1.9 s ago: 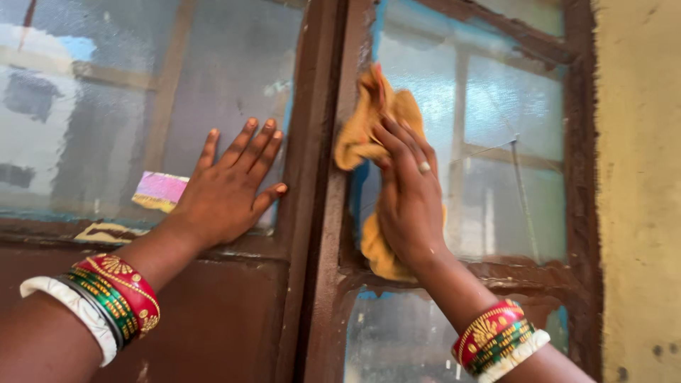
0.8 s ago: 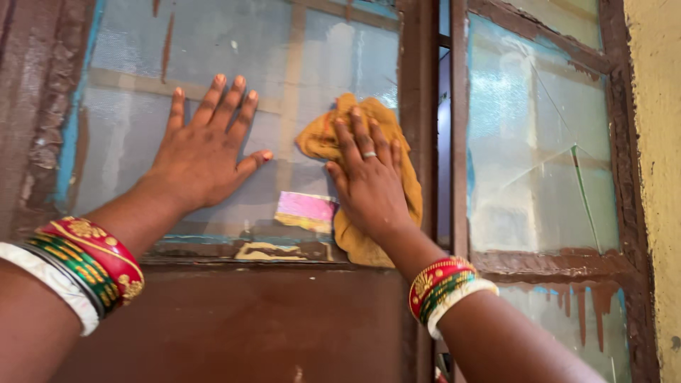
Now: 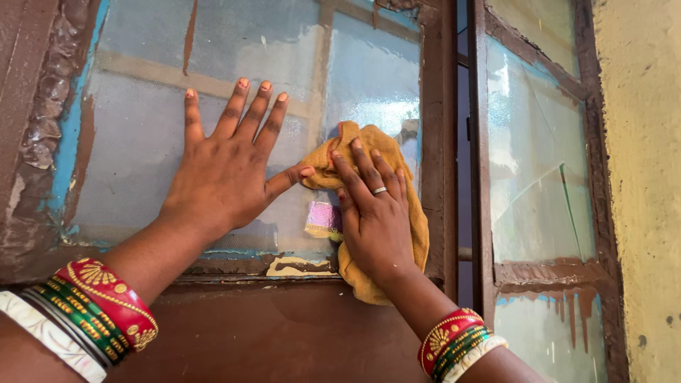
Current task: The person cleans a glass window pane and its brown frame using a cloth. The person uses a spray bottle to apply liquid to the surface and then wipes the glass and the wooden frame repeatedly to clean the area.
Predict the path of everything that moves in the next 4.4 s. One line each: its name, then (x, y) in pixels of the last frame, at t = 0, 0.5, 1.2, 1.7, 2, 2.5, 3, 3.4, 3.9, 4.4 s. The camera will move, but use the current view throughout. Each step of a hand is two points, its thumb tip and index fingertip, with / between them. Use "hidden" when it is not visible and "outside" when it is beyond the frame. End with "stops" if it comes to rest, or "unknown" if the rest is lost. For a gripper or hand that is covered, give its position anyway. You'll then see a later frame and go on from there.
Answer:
yellow-orange cloth: (370, 207) (403, 188) (368, 235) (366, 190) (348, 212) (399, 205) (388, 223) (363, 211) (396, 183) (313, 202)
left hand: (308, 171)/(283, 95) (296, 178)/(249, 104) (284, 190)/(247, 126) (287, 191)/(247, 126) (288, 198)/(250, 125) (289, 201)/(256, 131) (282, 201)/(251, 133) (281, 200)/(252, 133) (280, 197)/(248, 132) (278, 196)/(224, 120)
right hand: (346, 193)/(336, 155) (383, 166)/(386, 127) (332, 234)/(318, 191) (337, 167)/(342, 127) (313, 205)/(304, 161) (374, 185)/(379, 148) (358, 216)/(354, 173) (330, 194)/(332, 150) (372, 160)/(375, 124) (280, 196)/(267, 149)

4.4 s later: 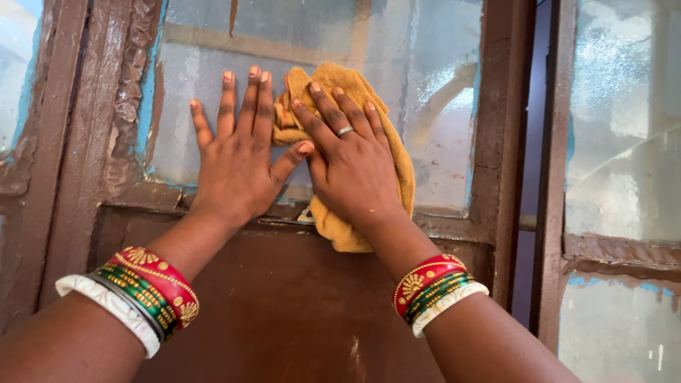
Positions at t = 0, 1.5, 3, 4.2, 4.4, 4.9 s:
yellow-orange cloth: (346, 154) (381, 161) (380, 282) (387, 332) (371, 352) (365, 365)
left hand: (310, 146)/(262, 76) (309, 150)/(251, 83) (286, 272)/(268, 209) (273, 326)/(242, 256) (274, 323)/(243, 256) (257, 382)/(241, 319)
right hand: (313, 147)/(299, 101) (352, 141)/(361, 97) (340, 283)/(354, 240) (358, 323)/(370, 284) (338, 347)/(353, 310) (335, 356)/(343, 316)

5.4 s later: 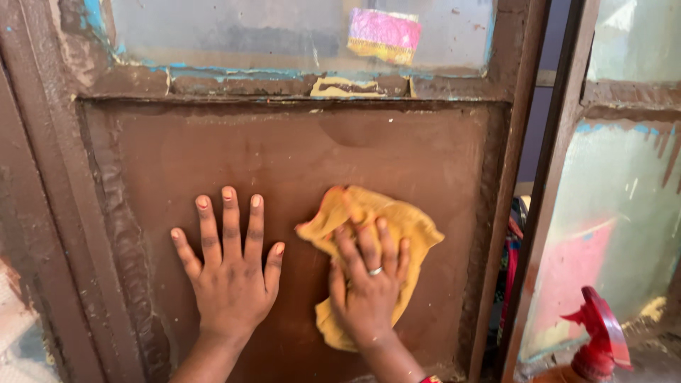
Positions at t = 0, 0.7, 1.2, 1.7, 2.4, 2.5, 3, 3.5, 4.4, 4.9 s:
yellow-orange cloth: (369, 255) (355, 218) (328, 304) (395, 238) (405, 259) (404, 260) (363, 354) (472, 372) (644, 357) (609, 360)
spray bottle with red trigger head: (592, 360) (592, 360) (592, 360) (592, 360) (592, 360) (592, 360) (592, 360) (592, 360) outside outside
left hand: (279, 243)/(253, 198) (265, 257)/(229, 209) (262, 262)/(239, 218) (250, 262)/(235, 220) (258, 289)/(234, 250) (260, 289)/(237, 252) (315, 363)/(284, 319) outside/(382, 322) outside/(599, 323) (600, 351)/(558, 313)
right hand: (338, 262)/(341, 228) (324, 216)/(332, 178) (293, 313)/(304, 284) (365, 233)/(377, 200) (371, 267)/(374, 234) (371, 263)/(379, 232) (359, 352)/(339, 317) outside/(448, 335) (656, 365)/(651, 324) (617, 344)/(605, 310)

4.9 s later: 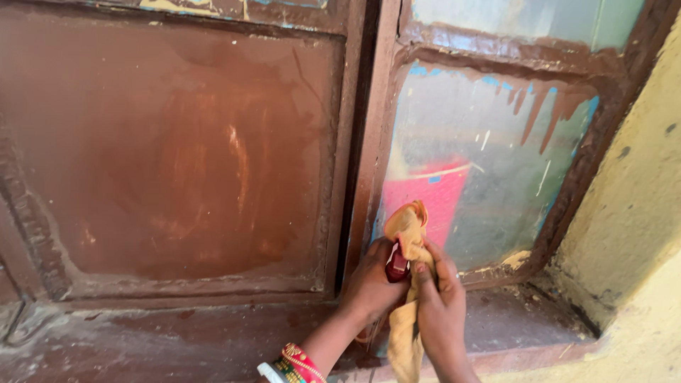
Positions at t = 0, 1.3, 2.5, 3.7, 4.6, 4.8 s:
yellow-orange cloth: (410, 277) (170, 227) (247, 149) (210, 84) (247, 165) (208, 207)
spray bottle with red trigger head: (389, 285) (164, 290) (158, 254) (83, 242) (89, 251) (111, 251)
left hand: (414, 273)/(397, 243) (160, 272)/(137, 224) (159, 231)/(154, 194) (73, 228)/(89, 191) (79, 252)/(98, 209) (108, 242)/(116, 229)
right hand: (418, 265)/(422, 239) (190, 219)/(184, 182) (227, 160)/(229, 133) (160, 79)/(189, 67) (221, 170)/(228, 149) (185, 220)/(193, 214)

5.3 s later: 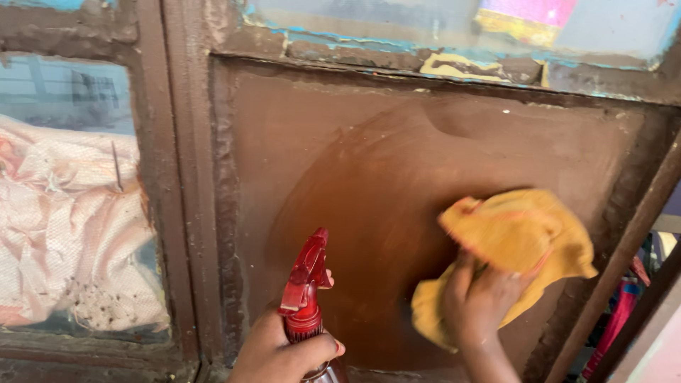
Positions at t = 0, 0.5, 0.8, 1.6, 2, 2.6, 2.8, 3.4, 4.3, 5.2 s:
yellow-orange cloth: (505, 255) (371, 171) (293, 195) (420, 301) (511, 311) (506, 309) (492, 273) (311, 295) (488, 318) (296, 245)
spray bottle with red trigger head: (306, 330) (215, 310) (191, 303) (314, 323) (360, 340) (353, 334) (316, 326) (239, 312) (296, 330) (226, 323)
left hand: (335, 341)/(329, 283) (239, 323)/(257, 258) (214, 325)/(236, 262) (349, 354)/(353, 288) (402, 376)/(399, 309) (380, 365)/(372, 310) (361, 355)/(361, 294) (273, 337)/(289, 266) (318, 355)/(320, 289) (249, 353)/(258, 278)
right hand: (455, 254)/(477, 231) (330, 162)/(348, 139) (251, 197)/(256, 178) (393, 313)/(393, 299) (482, 316)/(490, 288) (480, 304)/(499, 282) (468, 257)/(494, 243) (265, 320)/(260, 294) (442, 311)/(458, 295) (270, 262)/(264, 242)

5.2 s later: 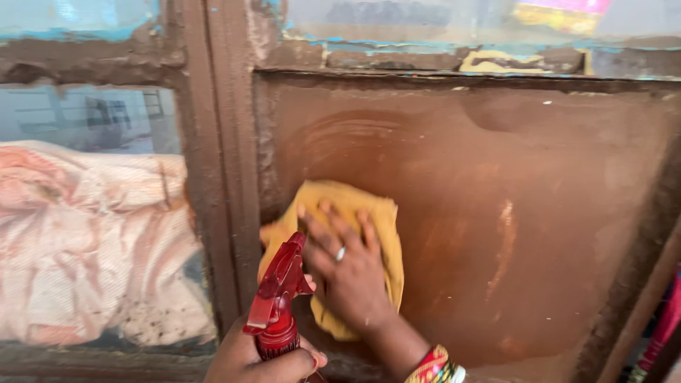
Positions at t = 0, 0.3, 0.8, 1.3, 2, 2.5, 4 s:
yellow-orange cloth: (338, 250) (457, 167) (558, 240) (448, 314) (391, 367) (437, 315) (487, 255)
spray bottle with red trigger head: (278, 332) (341, 326) (362, 354) outside outside outside outside
left hand: (304, 361)/(303, 286) (357, 351)/(345, 256) (378, 362)/(358, 299) outside/(332, 314) outside/(262, 333) outside/(275, 325) (382, 260)/(343, 225)
right hand: (314, 269)/(307, 250) (417, 171)/(419, 148) (516, 238)/(527, 216) (416, 324)/(416, 301) outside/(344, 361) (441, 330)/(412, 297) (445, 266)/(449, 247)

